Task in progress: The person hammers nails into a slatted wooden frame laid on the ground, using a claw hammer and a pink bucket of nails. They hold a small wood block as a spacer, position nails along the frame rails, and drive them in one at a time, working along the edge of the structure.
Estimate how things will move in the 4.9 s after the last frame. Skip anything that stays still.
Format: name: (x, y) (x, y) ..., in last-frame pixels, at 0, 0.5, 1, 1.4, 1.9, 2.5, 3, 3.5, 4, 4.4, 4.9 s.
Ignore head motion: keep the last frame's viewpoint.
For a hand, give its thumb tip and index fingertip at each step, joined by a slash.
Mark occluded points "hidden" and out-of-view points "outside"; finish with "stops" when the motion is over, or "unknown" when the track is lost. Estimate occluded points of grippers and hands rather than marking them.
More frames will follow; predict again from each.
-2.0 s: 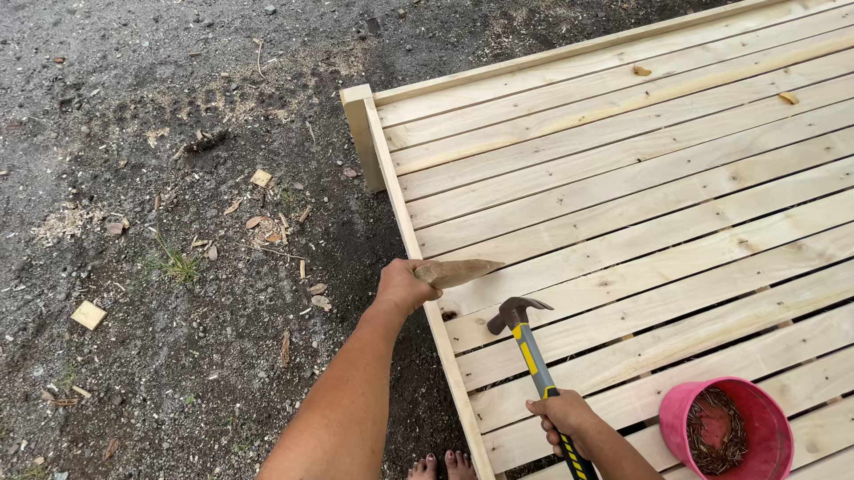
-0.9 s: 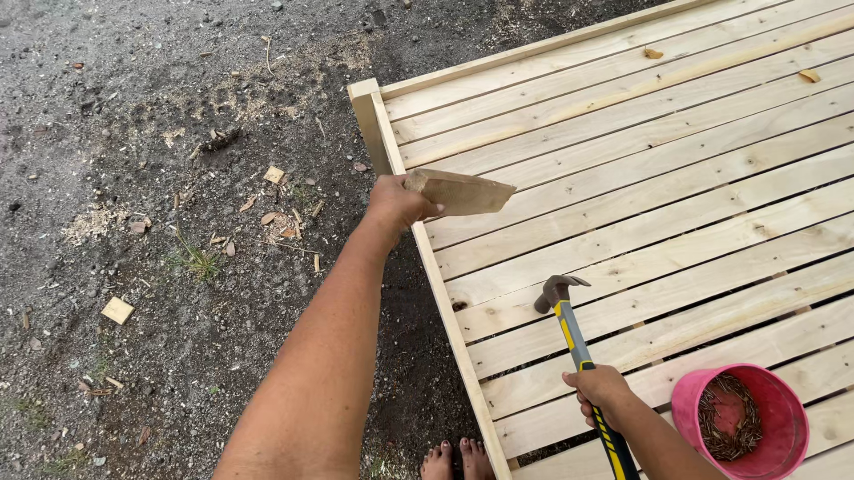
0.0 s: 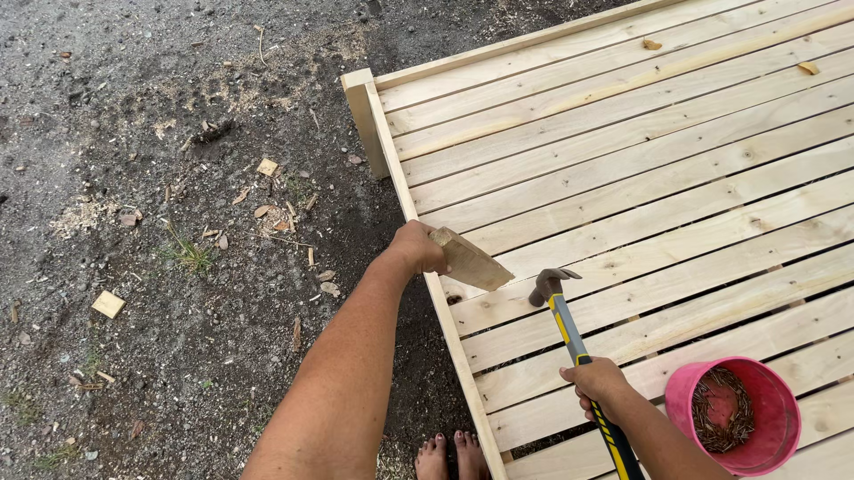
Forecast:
claw hammer with yellow and grey handle: (576, 349) (573, 311) (578, 297) (569, 314) (567, 331) (559, 332) (568, 348) (567, 345) (568, 348) (578, 339) (574, 357)
wedge-shaped wood block: (470, 261) (488, 248) (499, 257) (499, 267) (499, 271) (494, 273) (498, 268) (496, 276) (498, 278) (498, 270) (500, 265)
left hand: (448, 273)/(441, 251) (486, 251)/(468, 225) (502, 256)/(465, 218) (500, 265)/(464, 217) (499, 274)/(463, 218) (500, 276)/(459, 222) (499, 283)/(458, 224) (499, 285)/(461, 228) (500, 292)/(462, 232) (501, 289)/(465, 232) (500, 292)/(471, 240)
right hand: (562, 372)/(574, 379) (554, 331)/(567, 343) (558, 320)/(573, 310) (553, 334)/(564, 331) (555, 351)/(563, 351) (550, 355)/(560, 353) (558, 370)/(570, 373) (554, 367)/(568, 370) (557, 375)/(573, 386) (558, 359)/(571, 364) (566, 381)/(578, 379)

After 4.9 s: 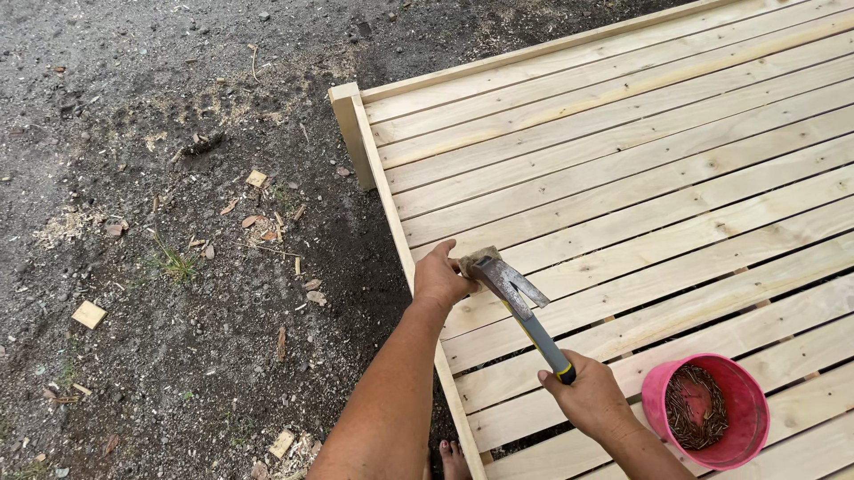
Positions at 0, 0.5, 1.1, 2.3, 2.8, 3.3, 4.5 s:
claw hammer with yellow and grey handle: (550, 352) (537, 395) (504, 391) (493, 378) (512, 379) (507, 369) (544, 370)
wedge-shaped wood block: (479, 265) (483, 266) (483, 264) (483, 263) (486, 262) (486, 262) (491, 280)
left hand: (479, 290)/(451, 241) (496, 274)/(477, 260) (499, 265)/(477, 254) (503, 262)/(475, 245) (500, 263)/(476, 248) (500, 261)/(480, 258) (483, 299)/(485, 279)
right hand: (542, 375)/(554, 374) (525, 420)/(539, 430) (489, 414)/(499, 421) (483, 400)/(494, 408) (490, 394)/(501, 405) (493, 385)/(502, 388) (544, 401)/(557, 403)

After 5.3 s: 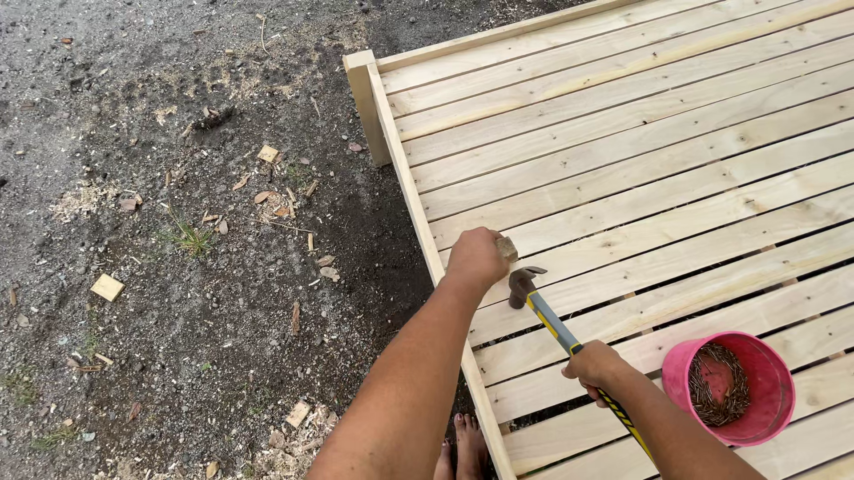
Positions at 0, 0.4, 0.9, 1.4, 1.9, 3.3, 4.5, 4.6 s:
claw hammer with yellow and grey handle: (566, 339) (563, 333) (566, 333) (585, 347) (566, 309) (541, 305) (534, 280) (534, 282)
wedge-shaped wood block: (504, 251) (499, 264) (414, 239) (472, 275) (491, 259) (480, 255) (473, 237) (472, 237)
left hand: (501, 271)/(500, 247) (500, 269)/(494, 265) (376, 247)/(377, 223) (450, 289)/(448, 261) (485, 264)/(469, 238) (487, 261)/(448, 216) (476, 250)/(445, 208) (476, 249)/(444, 207)
right hand: (561, 370)/(576, 378) (560, 365)/(578, 374) (558, 360)/(577, 367) (568, 370)/(592, 380) (546, 328)/(564, 340) (530, 326)/(540, 324) (516, 293)/(530, 302) (514, 294)/(528, 302)

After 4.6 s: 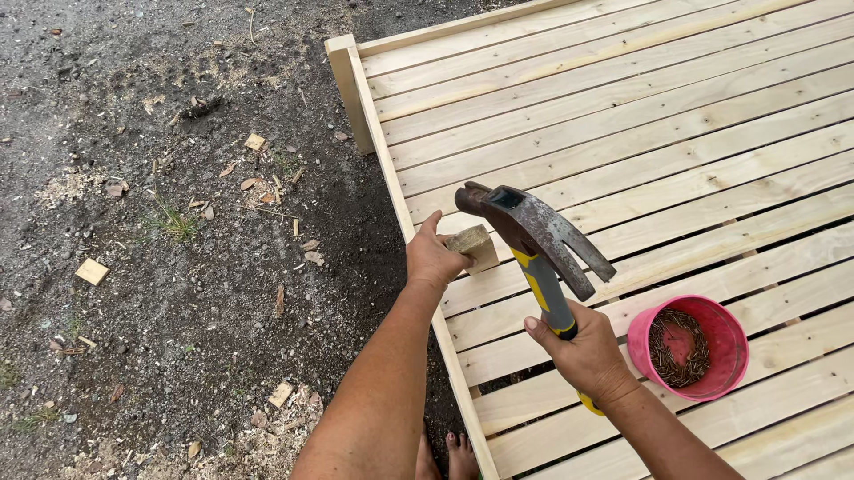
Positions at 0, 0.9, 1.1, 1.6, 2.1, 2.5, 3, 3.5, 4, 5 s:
claw hammer with yellow and grey handle: (555, 311) (526, 307) (525, 306) (524, 280) (514, 304) (524, 360) (538, 396) (537, 413) (531, 435) (550, 453)
wedge-shaped wood block: (472, 249) (458, 241) (458, 243) (459, 229) (456, 223) (472, 238) (497, 269) (511, 285) (528, 316) (529, 322)
left hand: (477, 264)/(436, 211) (474, 257)/(437, 210) (474, 254)/(441, 211) (462, 244)/(435, 202) (462, 239)/(443, 206) (469, 255)/(466, 228) (492, 293)/(487, 258) (503, 309)/(498, 271) (522, 346)/(513, 299) (528, 355)/(515, 304)
right hand: (529, 326)/(547, 336) (516, 323)/(525, 319) (514, 323)/(525, 323) (504, 295)/(513, 301) (500, 318)/(510, 324) (508, 375)/(518, 382) (511, 416)/(521, 424) (523, 433)/(531, 433) (529, 472)/(542, 465) outside/(554, 474)

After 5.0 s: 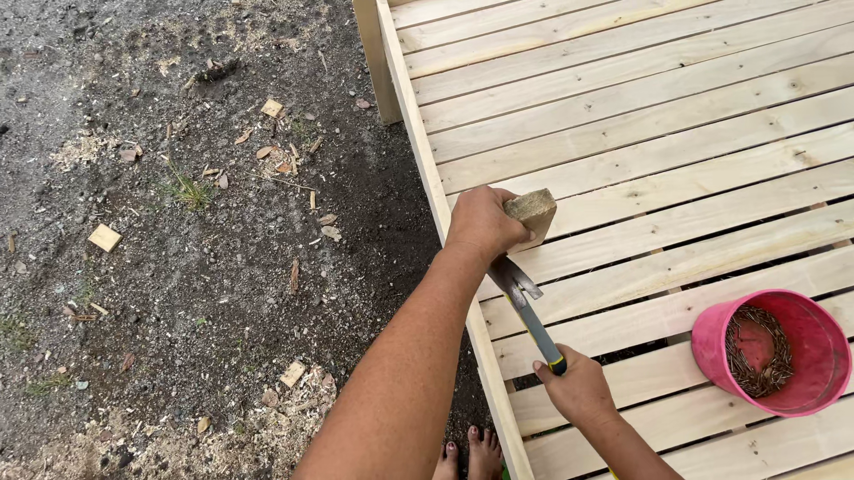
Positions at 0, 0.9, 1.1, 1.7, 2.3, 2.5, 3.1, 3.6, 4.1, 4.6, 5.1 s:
claw hammer with yellow and grey handle: (546, 345) (567, 361) (580, 359) (587, 355) (590, 350) (586, 351) (594, 350) (603, 354) (598, 356) (598, 366) (601, 382)
wedge-shaped wood block: (531, 217) (496, 236) (527, 234) (492, 253) (500, 253) (537, 248) (515, 252) (513, 260) (524, 255) (528, 256) (527, 289)
left hand: (528, 240)/(521, 206) (484, 259)/(480, 223) (511, 254)/(530, 221) (452, 282)/(455, 249) (468, 275)/(483, 245) (523, 263)/(519, 259) (492, 262)/(487, 241) (486, 273)/(491, 251) (510, 253)/(515, 238) (519, 265)/(521, 238) (514, 295)/(517, 264)
right hand: (536, 368)/(548, 363) (567, 394)/(575, 385) (571, 389)/(584, 392) (575, 386)/(595, 395) (576, 380)/(597, 391) (573, 383)/(594, 394) (583, 381)/(603, 392) (588, 384)/(603, 394) (584, 385)/(598, 394) (587, 396)/(599, 404) (587, 412)/(603, 424)

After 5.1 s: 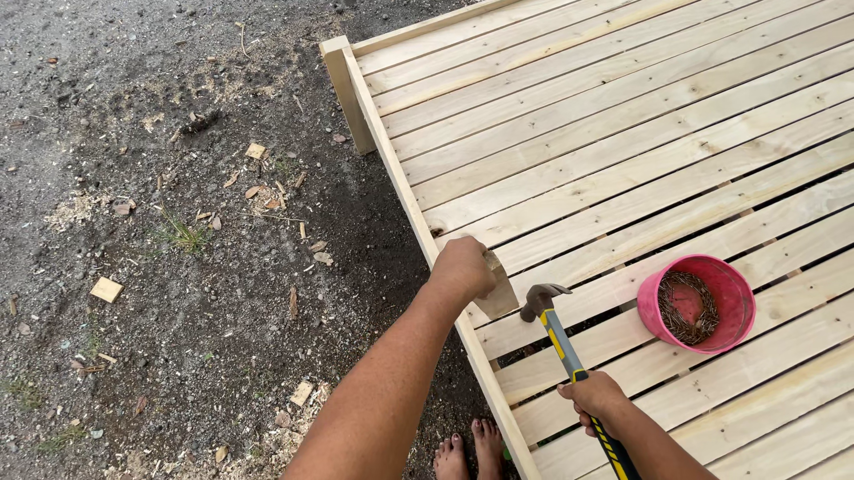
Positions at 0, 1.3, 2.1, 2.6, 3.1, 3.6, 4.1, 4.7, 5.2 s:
claw hammer with yellow and grey handle: (570, 360) (571, 362) (581, 363) (596, 355) (589, 366) (619, 290) (610, 330) (603, 339) (598, 346)
wedge-shaped wood block: (494, 285) (528, 269) (519, 288) (573, 288) (529, 289) (521, 280) (520, 285) (519, 290) (517, 296)
left hand: (483, 291)/(484, 265) (522, 290)/(511, 278) (512, 287)/(510, 278) (565, 325)/(559, 311) (522, 291)/(506, 267) (529, 286)/(477, 242) (530, 292)/(476, 244) (529, 302)/(479, 250) (528, 311)/(477, 255)
right hand: (561, 387)/(575, 396) (571, 396)/(583, 406) (578, 394)/(592, 403) (595, 389)/(613, 397) (582, 396)/(599, 405) (597, 317)/(606, 329) (594, 353)/(617, 362) (594, 360)/(612, 363) (594, 369)/(600, 365)

